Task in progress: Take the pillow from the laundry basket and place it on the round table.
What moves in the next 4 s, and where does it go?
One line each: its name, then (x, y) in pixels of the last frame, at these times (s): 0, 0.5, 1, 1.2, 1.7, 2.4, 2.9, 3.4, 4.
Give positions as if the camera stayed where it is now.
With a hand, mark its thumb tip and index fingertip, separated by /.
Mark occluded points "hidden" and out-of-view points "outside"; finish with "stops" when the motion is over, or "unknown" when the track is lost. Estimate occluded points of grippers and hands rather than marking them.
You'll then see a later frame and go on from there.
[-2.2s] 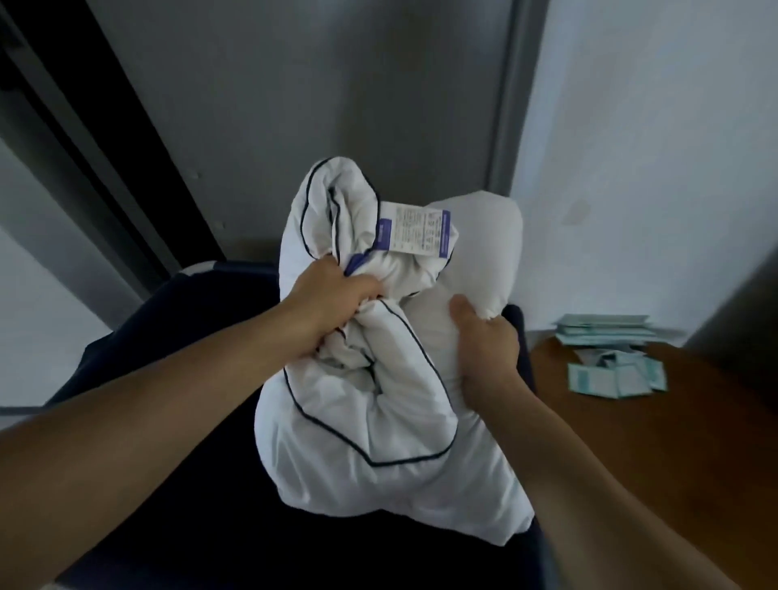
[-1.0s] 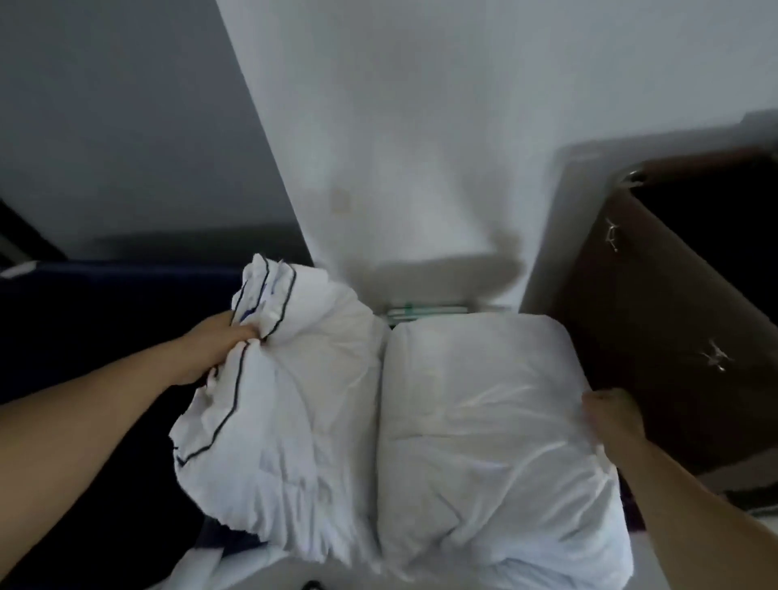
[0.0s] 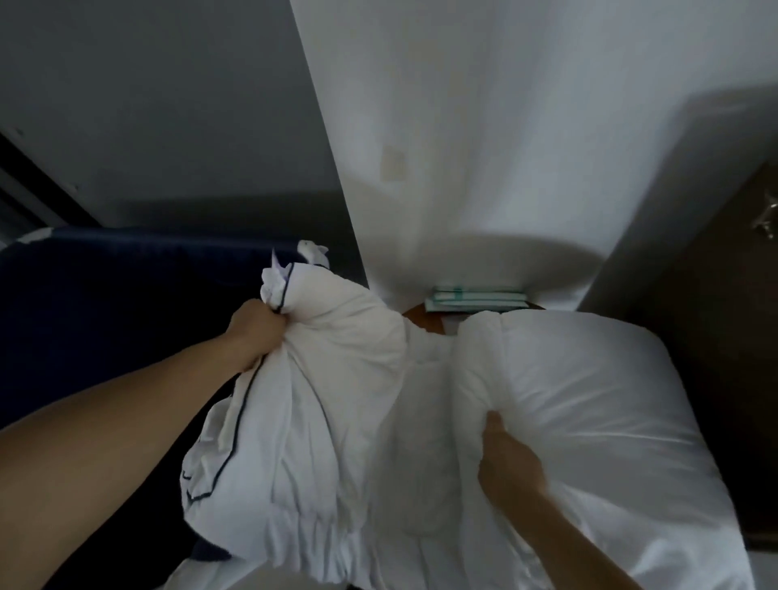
white pillow with dark piping: (444, 438) (433, 420) (416, 412) (404, 391) (400, 401) (570, 428) (624, 443) (605, 439) (598, 452)
left hand: (282, 317)/(283, 328) (287, 269)/(295, 280) (249, 282)/(256, 289) (218, 288)/(222, 291) (232, 270)/(234, 281) (573, 270)/(553, 266) (729, 372)/(709, 356) (690, 354)/(644, 288) (688, 347)/(678, 332)
right hand: (495, 447)/(499, 400) (412, 452)/(447, 415) (389, 355)/(385, 331) (385, 280)/(389, 279) (413, 346)/(444, 295) (678, 377)/(615, 374) (660, 444)/(735, 415) (689, 508)/(688, 510) (712, 469)/(744, 454)

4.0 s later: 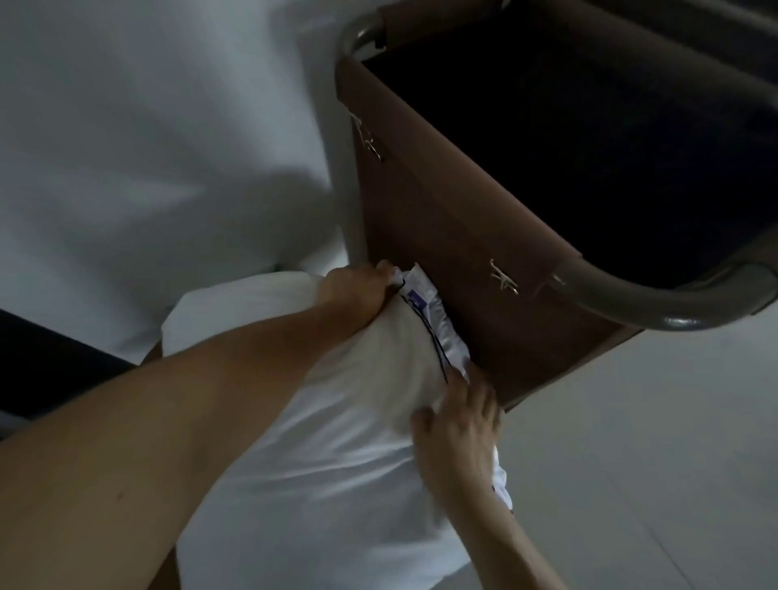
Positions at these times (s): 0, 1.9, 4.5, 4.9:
white pillow with dark piping: (340, 432) (323, 438) outside (753, 305)
right hand: (421, 400)/(446, 368) (370, 408)/(386, 394) unknown

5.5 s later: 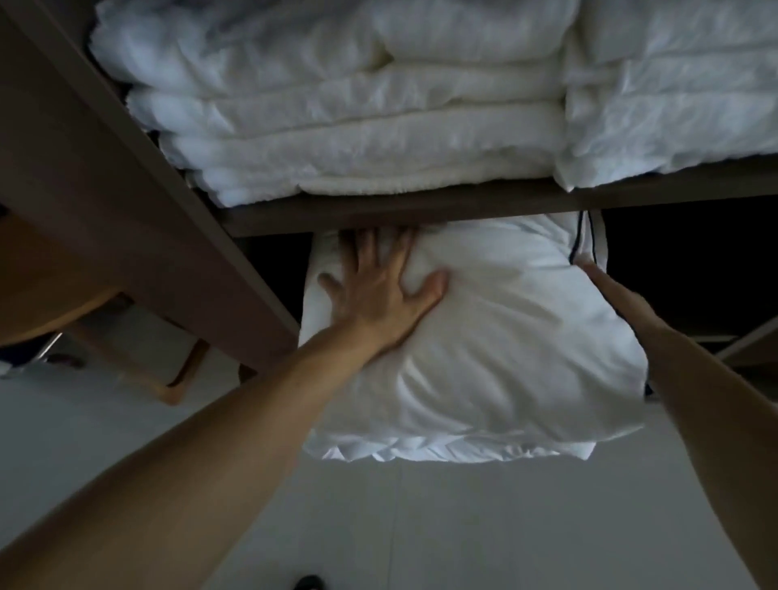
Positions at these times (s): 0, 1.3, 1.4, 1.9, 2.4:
white pillow with dark piping: (474, 335) (413, 270) (408, 270) (406, 280) (395, 276)
left hand: (443, 270)/(407, 219) (458, 301)/(491, 224) (448, 297)/(477, 225) (468, 270)/(477, 220) (549, 324)/(567, 267)
right hand: (602, 267)/(567, 289) (421, 275)/(399, 275) (416, 281)/(399, 278) (517, 280)/(525, 278) (560, 251)/(538, 258)

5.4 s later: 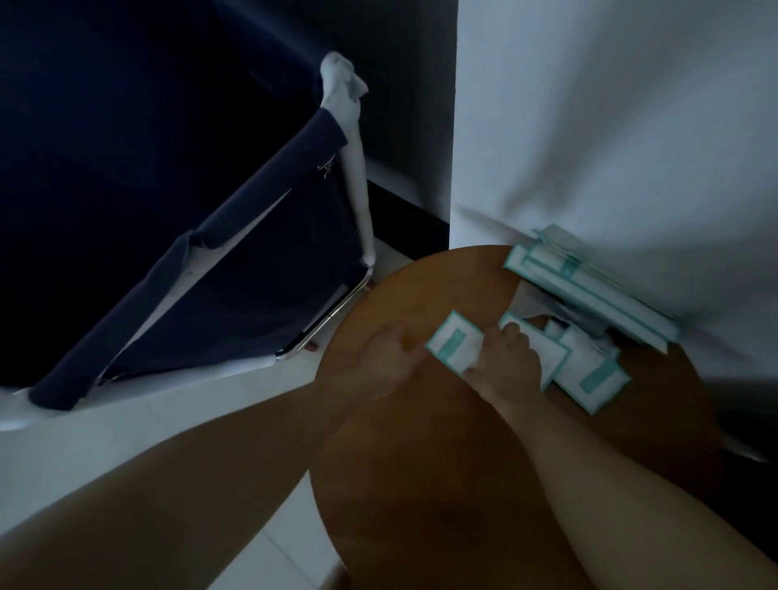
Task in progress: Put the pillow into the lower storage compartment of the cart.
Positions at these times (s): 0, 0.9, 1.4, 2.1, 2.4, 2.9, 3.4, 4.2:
white and teal packet: (458, 343) (454, 323) (447, 286) outside hidden hidden hidden hidden
white and teal packet: (539, 349) (512, 356) (521, 334) hidden hidden hidden hidden hidden
left hand: (427, 336)/(414, 328) (438, 311)/(443, 319) (430, 316)/(422, 298) outside unknown
right hand: (463, 368)/(488, 337) (519, 368)/(531, 321) (536, 313)/(536, 319) unknown

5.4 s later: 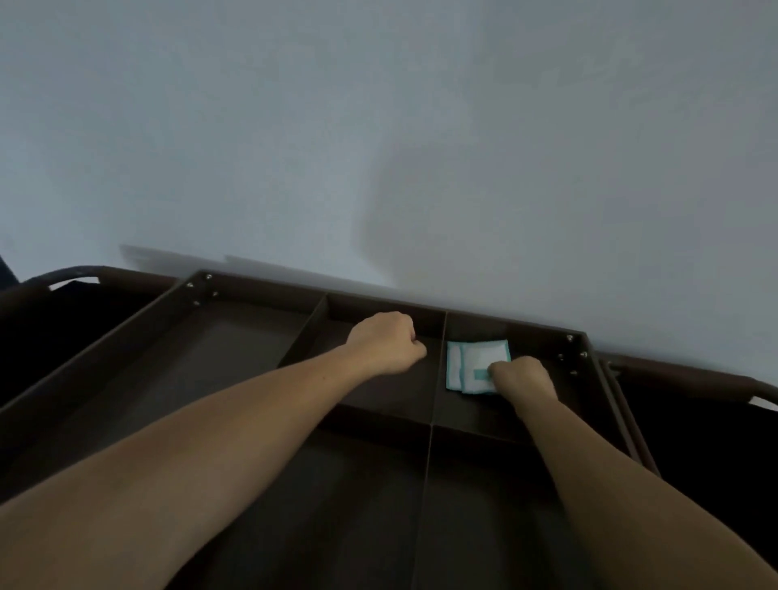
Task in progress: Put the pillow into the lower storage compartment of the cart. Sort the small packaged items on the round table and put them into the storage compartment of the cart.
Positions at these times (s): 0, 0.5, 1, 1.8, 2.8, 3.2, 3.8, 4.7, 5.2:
white and teal packet: (485, 366) (451, 388) hidden hidden hidden hidden hidden hidden hidden
white and teal packet: (78, 391) (78, 391) (78, 391) (78, 391) (78, 391) (78, 391) (62, 397) (23, 391) outside
white and teal packet: hidden hidden hidden hidden hidden hidden (84, 387) (63, 397) outside
left hand: (419, 345)/(409, 348) (283, 338)/(273, 346) outside outside outside unknown
right hand: (494, 368)/(505, 375) (408, 318)/(447, 318) outside outside outside (38, 375)/(64, 374) (61, 405)/(82, 402) (55, 410)/(69, 407) outside

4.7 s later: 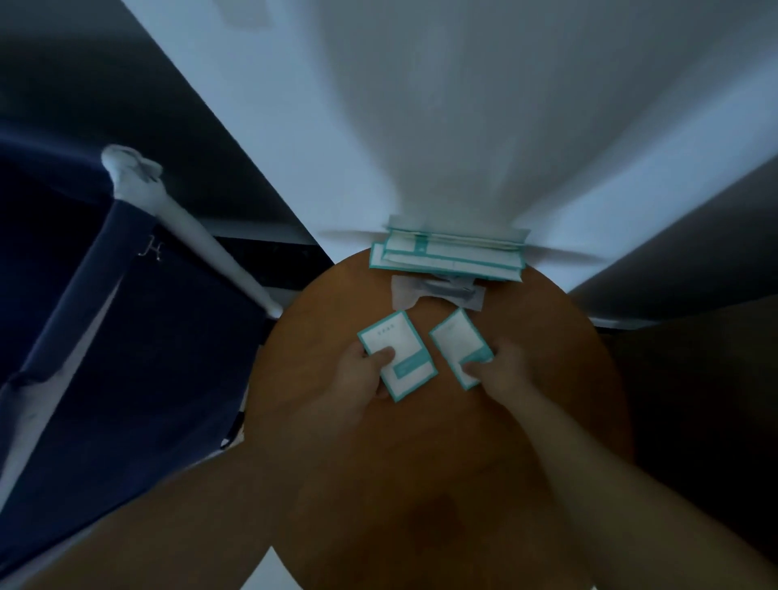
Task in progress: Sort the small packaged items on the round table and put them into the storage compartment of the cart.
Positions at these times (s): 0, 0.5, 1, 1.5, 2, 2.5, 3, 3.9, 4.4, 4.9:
white and teal packet: (397, 355) (355, 352) hidden hidden hidden hidden hidden hidden hidden hidden
white and teal packet: (462, 347) (469, 379) hidden hidden hidden hidden hidden hidden hidden hidden
left hand: (392, 352)/(393, 346) (349, 349)/(352, 330) unknown
right hand: (460, 369)/(478, 359) (488, 392)/(492, 391) unknown

